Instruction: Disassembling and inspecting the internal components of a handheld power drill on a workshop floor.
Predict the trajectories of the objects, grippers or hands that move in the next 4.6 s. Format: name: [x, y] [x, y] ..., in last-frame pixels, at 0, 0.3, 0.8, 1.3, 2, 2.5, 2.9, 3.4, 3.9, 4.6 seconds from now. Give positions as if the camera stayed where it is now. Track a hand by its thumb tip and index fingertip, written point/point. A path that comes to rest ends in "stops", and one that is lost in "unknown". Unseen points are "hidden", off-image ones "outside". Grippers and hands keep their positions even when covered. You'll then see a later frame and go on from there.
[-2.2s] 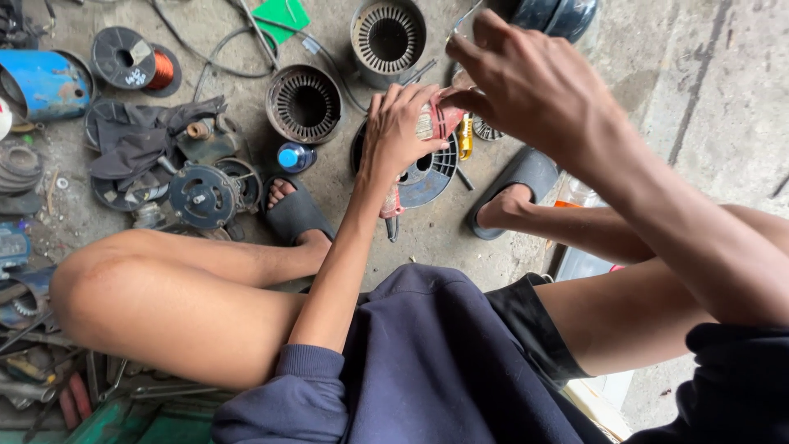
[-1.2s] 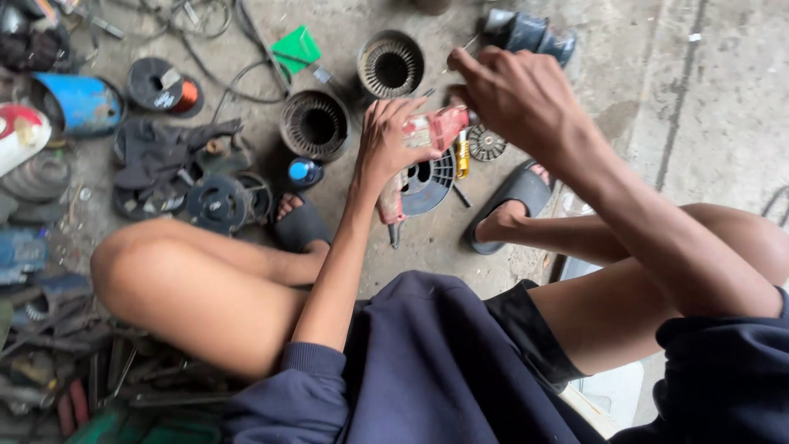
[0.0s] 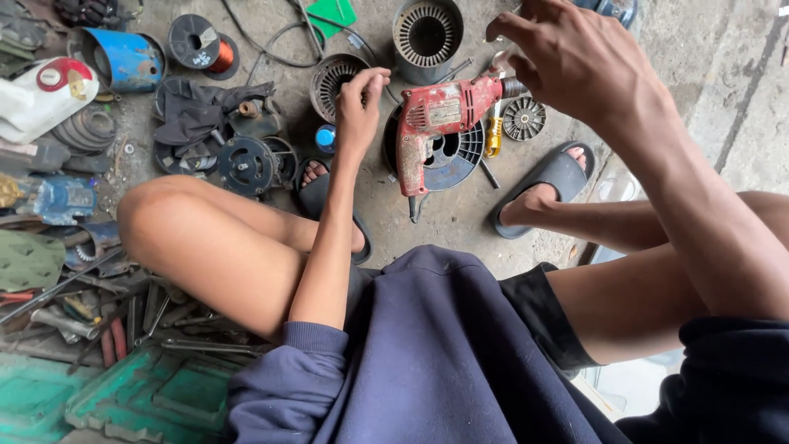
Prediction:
clear-handled screwdriver with red neck: [498, 64] [511, 55] [520, 146] [523, 164] [525, 165] [530, 165] [531, 161] [530, 158] [532, 110] [469, 70]
left hand: [380, 79]/[387, 72] [394, 94]/[396, 87] [404, 91]/[399, 91] [407, 99]/[403, 101] [412, 100]/[408, 105] [414, 94]/[408, 99] [416, 92]/[410, 98] [415, 90]/[410, 96] [415, 81]/[413, 85] [421, 97]/[424, 77]
right hand: [516, 53]/[501, 23] [535, 56]/[522, 31] [526, 169]/[522, 135] [523, 176]/[520, 159] [520, 172]/[515, 158] [525, 172]/[521, 158] [527, 167]/[524, 152] [525, 165]/[522, 150] [538, 122]/[533, 96] [482, 76]/[476, 52]

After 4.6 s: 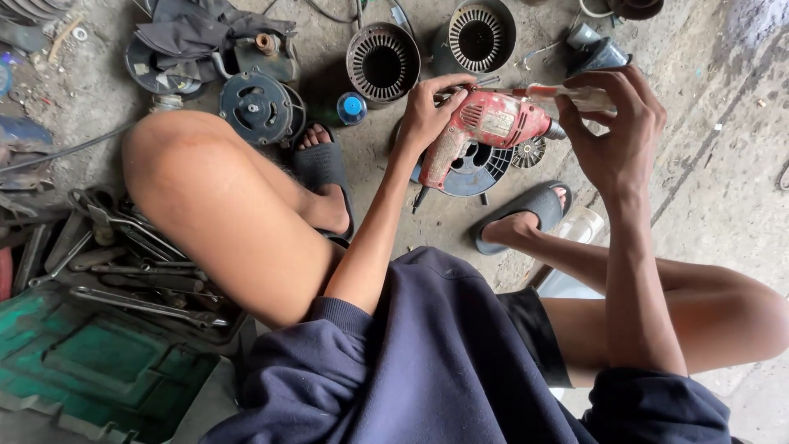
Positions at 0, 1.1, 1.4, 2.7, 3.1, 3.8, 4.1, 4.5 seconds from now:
red power drill: [487, 125] [485, 122] [484, 122] [486, 121] [486, 122] [486, 123] [479, 121] [471, 114]
clear-handled screwdriver with red neck: [552, 92] [503, 87] [502, 87] [505, 84] [502, 91] [547, 108] [586, 125] [606, 141]
left hand: [463, 96]/[474, 78] [468, 92]/[477, 76] [470, 92]/[478, 77] [469, 91]/[475, 76] [469, 91]/[473, 76] [464, 88]/[460, 86] [460, 85]/[454, 92] [459, 76]/[447, 80]
right hand: [559, 103]/[570, 79] [514, 89]/[535, 61] [524, 98]/[525, 47] [524, 89]/[527, 60] [509, 90]/[528, 66] [577, 121]/[578, 90] [610, 142]/[613, 114] [622, 159]/[629, 128]

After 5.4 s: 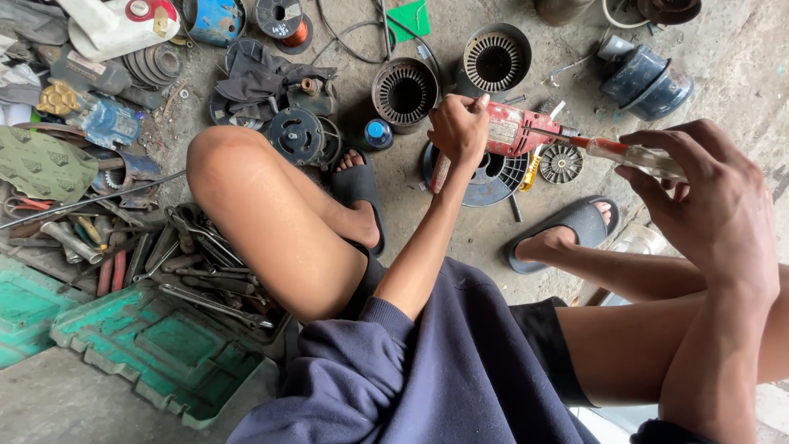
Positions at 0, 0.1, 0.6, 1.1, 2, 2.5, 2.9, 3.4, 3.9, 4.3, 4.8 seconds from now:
red power drill: [496, 133] [496, 133] [497, 132] [496, 135] [523, 131] stops
clear-handled screwdriver with red neck: [610, 149] [612, 150] [611, 154] [627, 151] [485, 247] [494, 242] stops
small metal screw: hidden hidden hidden hidden hidden [527, 137] [525, 146] [519, 153] [514, 159] [512, 160] [517, 147]
left hand: [485, 97]/[475, 109] [482, 98]/[474, 109] [475, 100]/[471, 108] [478, 96]/[468, 99] [534, 134]/[537, 119] [529, 136]/[528, 123] [523, 141]/[524, 130] [527, 139]/[517, 137] [520, 149]/[510, 149] [517, 149]/[507, 149] [525, 140]/[517, 139]
right hand: [636, 169]/[639, 138] [635, 169]/[640, 138] [634, 172]/[637, 144] [641, 177]/[642, 140] [495, 245]/[501, 232] [553, 185]/[569, 182] [552, 182]/[565, 180] [541, 191]/[545, 191] [539, 190]/[553, 189] [534, 193]/[546, 192] [549, 188]/[558, 183]

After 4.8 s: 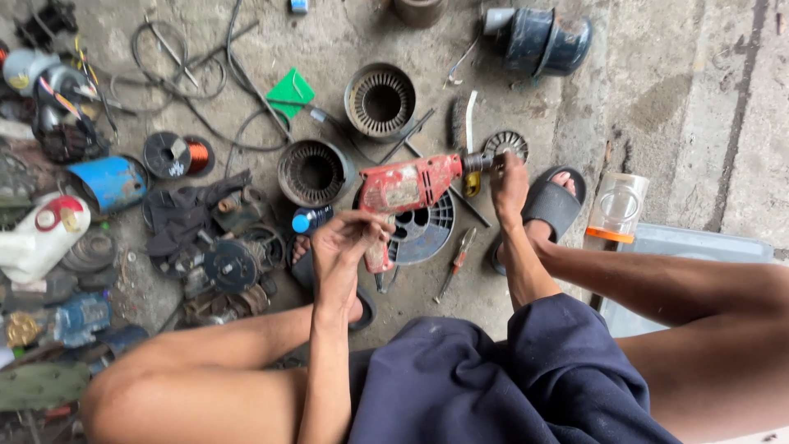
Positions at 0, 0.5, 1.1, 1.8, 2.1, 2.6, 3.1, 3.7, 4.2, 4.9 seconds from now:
small metal screw: [372, 239] [355, 242] [341, 267] [338, 280] [338, 280] [337, 275] [388, 253] hidden hidden hidden
left hand: [380, 223]/[375, 220] [345, 239]/[340, 231] [337, 274]/[323, 261] [325, 291]/[282, 250] [323, 291]/[286, 249] [325, 288]/[275, 247] [279, 284]/[296, 251] [269, 216]/[291, 203] [309, 187]/[324, 179] [304, 191]/[318, 183]
right hand: [491, 169]/[496, 161] [554, 80]/[568, 52] [342, 279]/[346, 257] [355, 283]/[353, 256] [357, 288]/[354, 260] [358, 294]/[354, 253] [393, 266]/[395, 239] [497, 163]/[508, 150] [494, 148]/[508, 144] [500, 163]/[513, 144]

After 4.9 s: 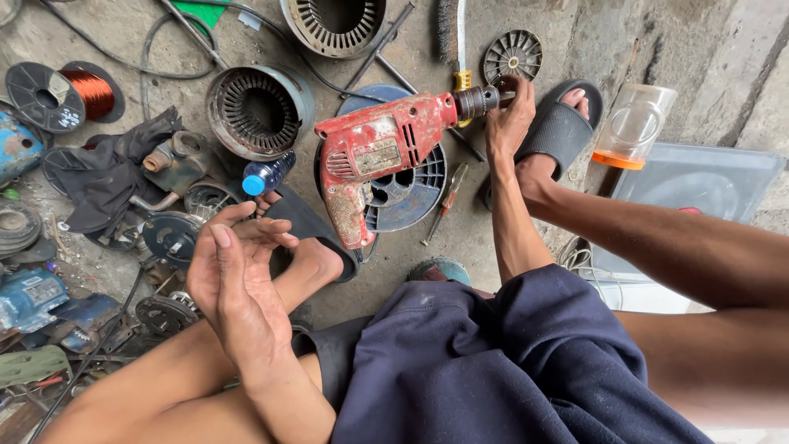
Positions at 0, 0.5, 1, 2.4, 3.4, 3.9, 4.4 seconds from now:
red power drill: [372, 148] [372, 148] [363, 146] [378, 116] [371, 118] [372, 114] [373, 150]
left hand: [225, 232]/[247, 206] [312, 208]/[306, 195] [359, 214]/[315, 181] [353, 215]/[321, 182] [352, 213]/[316, 177] [351, 210]/[316, 174] [356, 220]/[318, 191]
right hand: [489, 99]/[506, 75] [546, 42]/[554, 34] [337, 205]/[324, 195] [346, 134]/[345, 137] [342, 155]/[343, 155] [336, 150]/[345, 147] [522, 114]/[516, 103]

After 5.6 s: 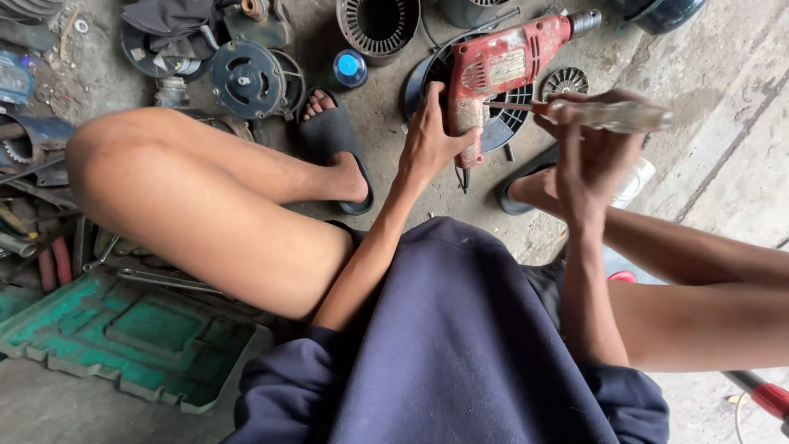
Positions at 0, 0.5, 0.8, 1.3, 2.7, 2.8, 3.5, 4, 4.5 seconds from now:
red power drill: [499, 72] [497, 68] [499, 68] [498, 67] [492, 68] [492, 68] [480, 69] stops
clear-handled screwdriver with red neck: [570, 113] [510, 120] [513, 119] [535, 91] [446, 166] [444, 164] [445, 156] [482, 163] [474, 155]
left hand: [476, 132]/[446, 90] [479, 131]/[447, 86] [480, 132]/[448, 86] [482, 130]/[450, 86] [477, 132]/[445, 84] [476, 133]/[441, 82] [453, 124]/[446, 96] stops
right hand: [560, 110]/[607, 83] [522, 115]/[555, 94] [521, 111]/[551, 96] [545, 78]/[620, 65] [478, 147]/[493, 121] [505, 146]/[483, 118] [491, 124]/[483, 83] [484, 130]/[500, 71] [503, 128]/[496, 85]

